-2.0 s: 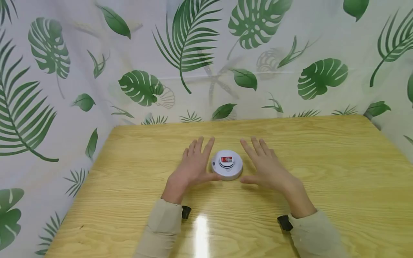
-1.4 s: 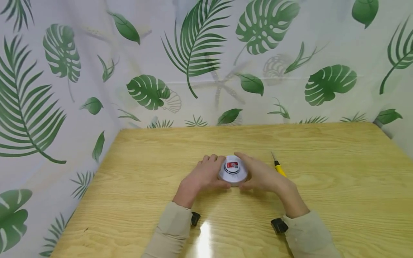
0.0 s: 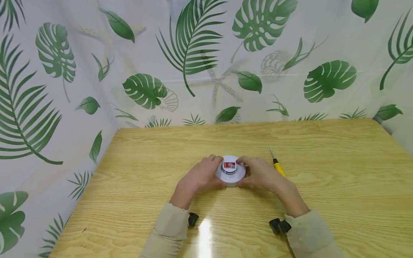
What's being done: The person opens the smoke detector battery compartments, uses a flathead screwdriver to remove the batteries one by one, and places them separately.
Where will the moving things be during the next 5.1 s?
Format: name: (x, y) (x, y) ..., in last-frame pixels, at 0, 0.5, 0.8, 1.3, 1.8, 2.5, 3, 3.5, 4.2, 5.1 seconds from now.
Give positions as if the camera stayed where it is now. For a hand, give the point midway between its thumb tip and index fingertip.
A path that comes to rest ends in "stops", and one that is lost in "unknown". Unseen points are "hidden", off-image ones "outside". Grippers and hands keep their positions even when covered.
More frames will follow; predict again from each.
white mounting plate with center hole: hidden hidden hidden hidden hidden (230, 170) (229, 170) (232, 162) stops
left hand: (229, 169) (229, 167) (229, 166) (229, 162) (229, 157) (228, 157) (228, 157) (231, 155) (234, 160) (240, 164)
right hand: (241, 169) (241, 168) (241, 167) (241, 163) (243, 160) (243, 159) (240, 162) (242, 153) stops

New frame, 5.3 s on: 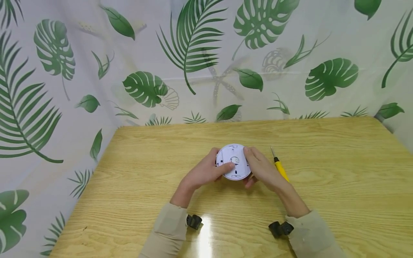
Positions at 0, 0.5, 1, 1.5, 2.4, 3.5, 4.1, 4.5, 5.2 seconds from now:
round white smoke detector: (234, 162) (232, 159) (231, 165) (231, 167) (232, 169) (232, 170) (232, 171) (233, 172) (233, 177)
white mounting plate with center hole: (234, 161) (232, 158) (232, 163) (231, 165) (231, 166) (231, 168) (231, 169) (233, 169) (233, 165)
left hand: (236, 158) (227, 153) (227, 157) (225, 158) (231, 156) (232, 163) (233, 165) stops
right hand: (245, 150) (244, 148) (242, 156) (242, 161) (245, 159) (239, 163) (240, 165) (242, 163) (246, 161)

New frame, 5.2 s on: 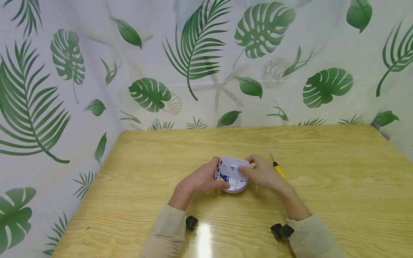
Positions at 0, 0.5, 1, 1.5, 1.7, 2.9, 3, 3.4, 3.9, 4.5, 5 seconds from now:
white mounting plate with center hole: (234, 168) (255, 156) (259, 159) (257, 156) (256, 158) (255, 155) stops
blue and yellow battery: (221, 177) (221, 173) (221, 174) (221, 173) (222, 173) (222, 173) (222, 174) (223, 175) (224, 178) (227, 179) (230, 180)
right hand: (246, 164) (261, 152) (259, 160) (260, 161) (260, 163) (252, 162) (250, 163) (245, 167) stops

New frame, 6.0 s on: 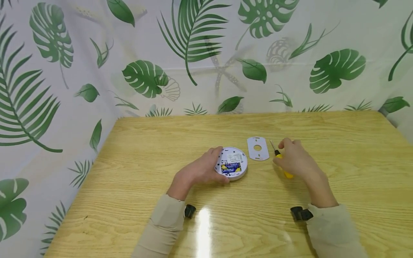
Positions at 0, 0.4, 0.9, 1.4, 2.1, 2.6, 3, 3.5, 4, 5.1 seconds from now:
yellow-handled screwdriver: (279, 156) (278, 150) (267, 140) (248, 149) (256, 151) (269, 157) (264, 158) (262, 157) (265, 160) (267, 157)
right hand: (276, 152) (285, 153) (268, 136) (249, 150) (250, 149) (261, 146) (270, 147) (270, 145) (272, 149) (275, 144)

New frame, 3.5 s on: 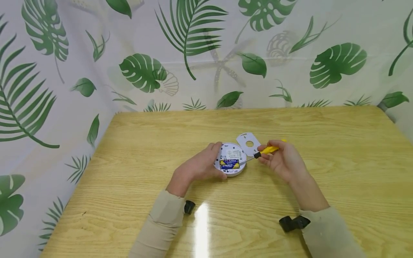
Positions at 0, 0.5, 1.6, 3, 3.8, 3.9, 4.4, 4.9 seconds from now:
blue and yellow battery: (230, 166) (230, 166) (231, 166) (238, 161) (236, 153) (234, 152) (229, 151) (229, 152)
right hand: (269, 140) (272, 144) (274, 140) (265, 134) stops

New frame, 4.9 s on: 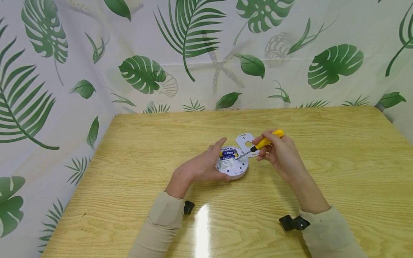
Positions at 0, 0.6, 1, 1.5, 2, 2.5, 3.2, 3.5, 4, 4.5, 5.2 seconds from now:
yellow-handled screwdriver: (261, 145) (256, 147) (256, 144) (265, 145) (256, 145) (260, 145) (262, 144) (275, 136) (288, 141) (293, 150) (295, 152)
blue and yellow battery: (228, 157) (230, 157) (231, 155) (230, 157) (232, 156) (235, 166) stops
right hand: (263, 134) (256, 139) (256, 138) (269, 136) (255, 138) (261, 137) (263, 134) (274, 129) (280, 133) (283, 152) (286, 153)

